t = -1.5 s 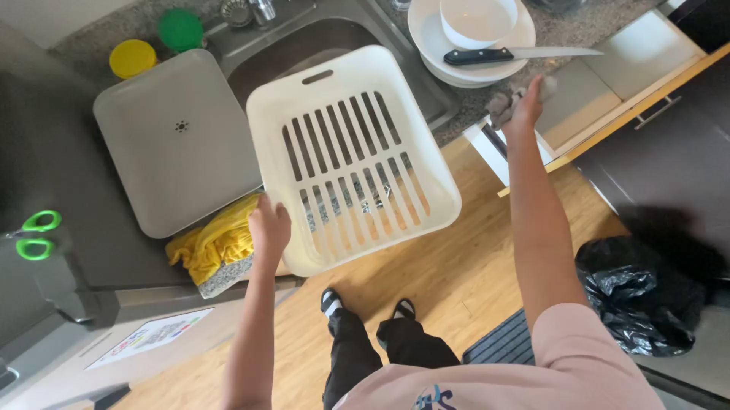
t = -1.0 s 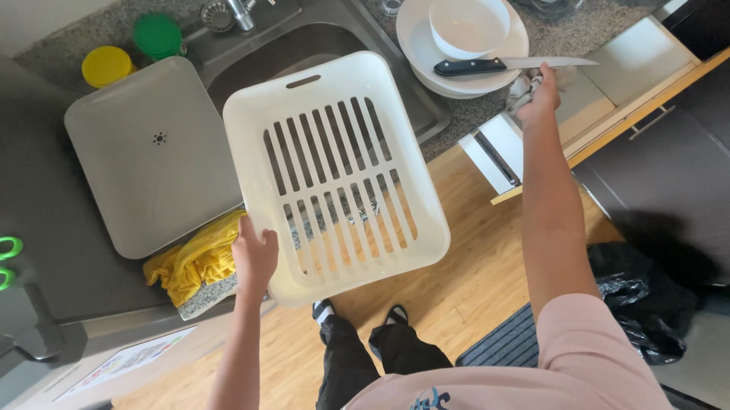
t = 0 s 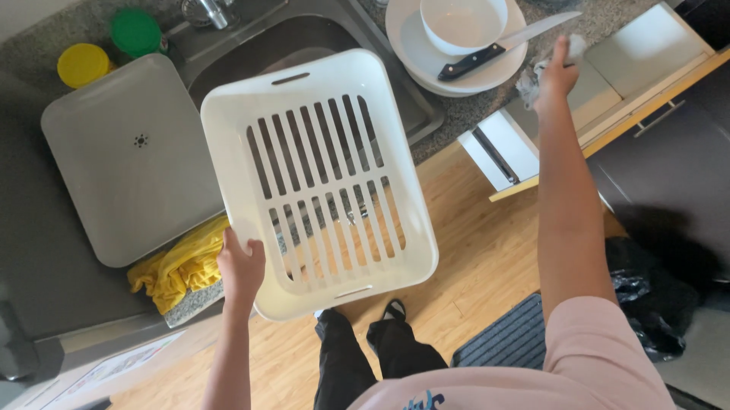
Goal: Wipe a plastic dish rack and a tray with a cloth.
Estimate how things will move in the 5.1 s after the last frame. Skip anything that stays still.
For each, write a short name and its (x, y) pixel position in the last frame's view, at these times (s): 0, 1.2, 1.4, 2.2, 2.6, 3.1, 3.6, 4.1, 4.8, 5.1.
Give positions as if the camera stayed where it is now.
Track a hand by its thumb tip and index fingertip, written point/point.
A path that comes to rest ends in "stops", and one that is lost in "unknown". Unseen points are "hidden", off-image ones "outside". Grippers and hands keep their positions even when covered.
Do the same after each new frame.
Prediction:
white plastic dish rack: (321, 188) (351, 207) (367, 231) (362, 226) (367, 224) (364, 232) (368, 215) (369, 219) (368, 227) (368, 210)
grey wiping cloth: (544, 72) (383, 193) (401, 156) (345, 150) (336, 192) (340, 149) (314, 234) (320, 132) (315, 148) (306, 213)
left hand: (250, 244)/(243, 238) (272, 210)/(256, 181) (286, 229)/(271, 195) (283, 228)/(269, 193) (284, 227)/(270, 195) (283, 230)/(271, 196) (284, 217)/(270, 186) (291, 224)/(276, 190) (290, 227)/(276, 194) (290, 220)/(270, 190)
right hand: (565, 40)/(552, 50) (380, 199)/(383, 180) (396, 163)/(396, 140) (333, 168)/(324, 146) (330, 214)/(321, 201) (328, 170)/(320, 151) (315, 253)/(304, 239) (314, 156)/(303, 131) (309, 171)/(298, 150) (303, 236)/(290, 217)

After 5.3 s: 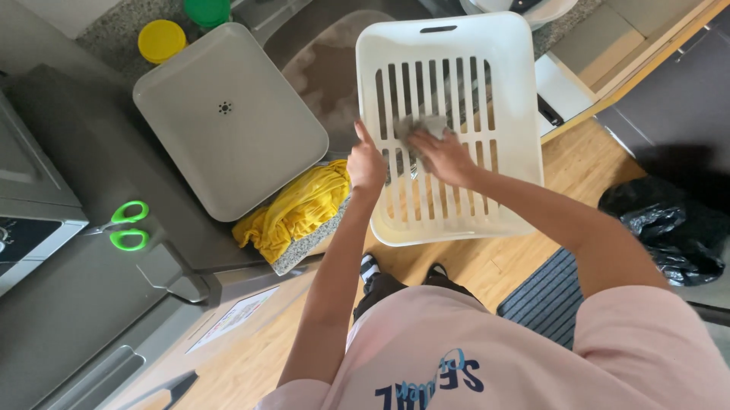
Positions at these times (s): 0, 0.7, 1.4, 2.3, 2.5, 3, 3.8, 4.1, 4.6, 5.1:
white plastic dish rack: (446, 132) (449, 134) (449, 133) (443, 134) (441, 134) (442, 140) (437, 136) (438, 128) (436, 118) (439, 118)
grey wiping cloth: (420, 131) (432, 119) (448, 74) (468, 88) (466, 62) (471, 108) (473, 41) (456, 50) (484, 99) (453, 45)
left hand: (373, 152)/(355, 122) (372, 150)/(355, 124) (369, 149)/(359, 124) (367, 146)/(350, 125) (369, 148)/(349, 127) (366, 151)/(345, 130) (363, 168)/(342, 152) (362, 169)/(341, 146) (366, 159)/(341, 145) (374, 165)/(349, 150)
right hand: (417, 154)/(405, 137) (419, 140)/(416, 117) (426, 89)/(436, 68) (446, 102)/(458, 79) (442, 75)/(456, 53) (448, 112)/(471, 105) (466, 57)/(467, 43) (449, 69)/(452, 52) (474, 108)/(475, 95) (443, 64)/(443, 38)

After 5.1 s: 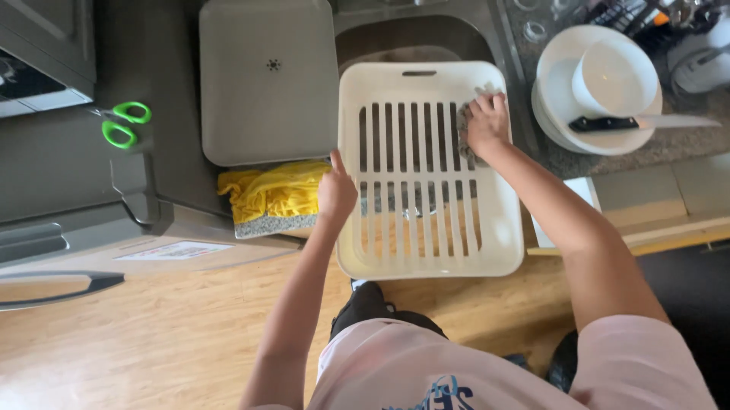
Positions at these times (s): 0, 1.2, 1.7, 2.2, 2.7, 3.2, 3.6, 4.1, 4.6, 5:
white plastic dish rack: (425, 174) (402, 151) (406, 149) (400, 144) (398, 138) (396, 137) (391, 137) (394, 135) stops
grey wiping cloth: (477, 122) (407, 87) (358, 159) (365, 156) (361, 157) (369, 168) (372, 223) (386, 180) (390, 215) (392, 176)
left hand: (347, 181)/(332, 155) (323, 166)/(313, 145) (332, 168)/(313, 147) (327, 166)/(306, 146) (324, 164)/(311, 148) (321, 162)/(307, 147) (317, 161)/(304, 144) (320, 163)/(307, 145) (324, 161)/(303, 145) (327, 163)/(305, 145)
right hand: (460, 133)/(473, 112) (391, 84)/(401, 69) (341, 171)/(336, 159) (357, 170)/(350, 158) (350, 172)/(341, 163) (347, 176)/(343, 162) (373, 226)/(373, 226) (368, 182)/(361, 178) (385, 227)/(383, 218) (368, 180)/(366, 162)

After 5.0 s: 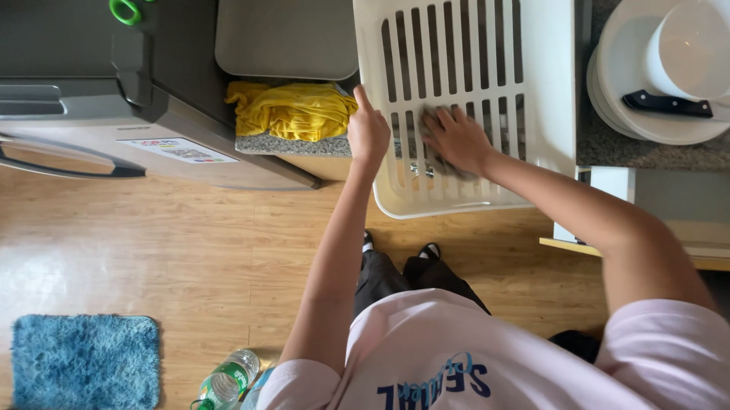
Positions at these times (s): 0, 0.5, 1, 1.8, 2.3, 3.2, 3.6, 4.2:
grey wiping cloth: (445, 140) (450, 177) (472, 172) (460, 195) (470, 133) (489, 132) (490, 161) (493, 120)
right hand: (418, 140)/(420, 119) (429, 179)/(441, 172) (450, 165)/(451, 155) (442, 207)/(447, 201) (452, 135)/(459, 124) (472, 125)/(474, 115) (468, 153)/(465, 147) (473, 126)/(477, 104)

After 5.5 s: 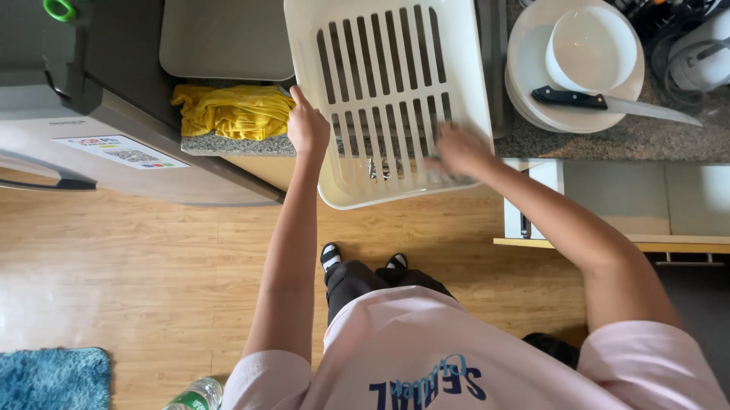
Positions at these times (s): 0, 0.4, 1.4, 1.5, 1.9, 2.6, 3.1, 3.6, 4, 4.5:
white plastic dish rack: (388, 97) (393, 101) (391, 100) (391, 99) (394, 97) (389, 105) (351, 95) (344, 91) (326, 109) (301, 105)
grey wiping cloth: (454, 156) (444, 180) (442, 183) (408, 187) (339, 193) (422, 211) (333, 193) (332, 196) (424, 119) (378, 177)
left hand: (316, 110)/(292, 88) (321, 111)/(299, 87) (319, 111)/(300, 90) (319, 111)/(300, 90) (323, 108)/(302, 84) (317, 92)/(300, 67) (276, 123)/(217, 112) (264, 151)/(218, 124) (234, 160)/(193, 126) (180, 99)/(155, 55)
right hand: (421, 159)/(444, 152) (427, 189)/(441, 177) (420, 181)/(445, 183) (396, 187)/(419, 193) (329, 182)/(341, 190) (422, 216)/(429, 203) (339, 200)/(338, 188) (318, 200)/(354, 202) (421, 133)/(410, 119) (389, 182)/(368, 171)

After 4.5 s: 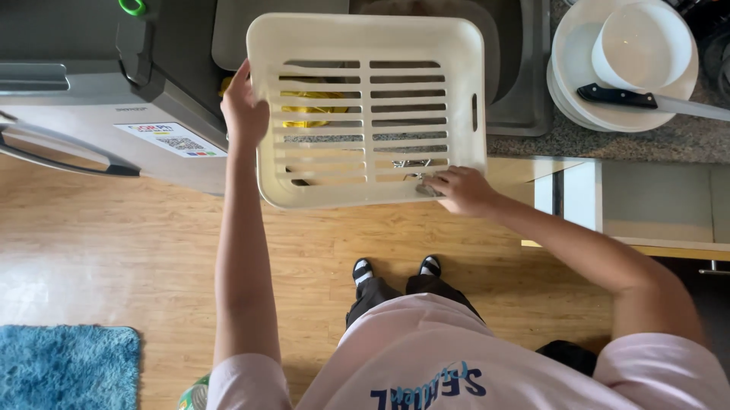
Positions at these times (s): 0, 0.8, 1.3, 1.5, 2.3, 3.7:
white plastic dish rack: (367, 114) (380, 83) (380, 100) (384, 103) (387, 114) (400, 93)
grey wiping cloth: (432, 186) (381, 183) (444, 160) (446, 169) (417, 205) (490, 69)
left hand: (261, 105)/(246, 66) (335, 140)/(304, 129) (326, 149)/(301, 132) (326, 149)/(304, 130) (316, 93)/(300, 73) (324, 150)/(287, 134)
right hand: (443, 192)/(424, 180) (381, 201)/(381, 175) (457, 174)/(450, 157) (460, 176)/(455, 165) (417, 209)/(428, 206) (496, 80)/(489, 71)

